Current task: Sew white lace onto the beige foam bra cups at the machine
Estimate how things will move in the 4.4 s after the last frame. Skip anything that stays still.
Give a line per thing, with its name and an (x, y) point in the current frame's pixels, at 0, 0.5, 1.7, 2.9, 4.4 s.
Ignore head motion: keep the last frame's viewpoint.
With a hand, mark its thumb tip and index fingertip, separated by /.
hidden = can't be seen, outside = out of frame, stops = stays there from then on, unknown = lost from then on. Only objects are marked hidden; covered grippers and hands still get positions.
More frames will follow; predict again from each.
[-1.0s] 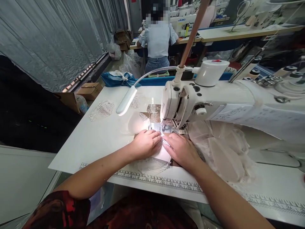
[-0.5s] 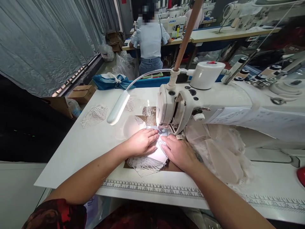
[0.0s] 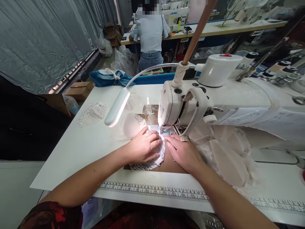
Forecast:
foam bra cup with white lace overlay: (150, 153) (149, 154) (148, 145) (147, 144) (148, 142)
left hand: (159, 153)/(163, 142) (158, 154)/(162, 143) (153, 141)/(155, 133) (146, 140)/(149, 138) (155, 144)/(160, 141)
right hand: (170, 142)/(163, 138) (172, 146)/(162, 143) (166, 145)/(160, 142) (159, 155)/(159, 150) (164, 149)/(161, 144)

